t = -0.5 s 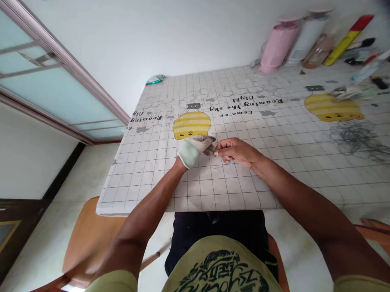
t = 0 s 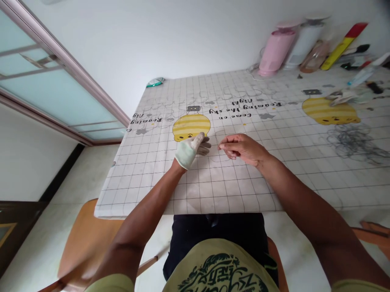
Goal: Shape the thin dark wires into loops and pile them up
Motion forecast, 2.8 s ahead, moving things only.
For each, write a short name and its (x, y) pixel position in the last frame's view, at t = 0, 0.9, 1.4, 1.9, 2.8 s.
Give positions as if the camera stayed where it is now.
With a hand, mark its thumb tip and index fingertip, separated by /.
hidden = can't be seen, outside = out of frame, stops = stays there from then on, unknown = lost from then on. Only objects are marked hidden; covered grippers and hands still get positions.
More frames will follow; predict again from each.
thin dark wire: (215, 147) (218, 147) (212, 138) (193, 124) (220, 134)
left hand: (203, 132)/(210, 141) (216, 154)/(217, 156) unknown
right hand: (220, 147)/(220, 150) (222, 142)/(220, 145) (222, 138)/(222, 141) (197, 119)/(199, 120) (231, 133)/(231, 137)

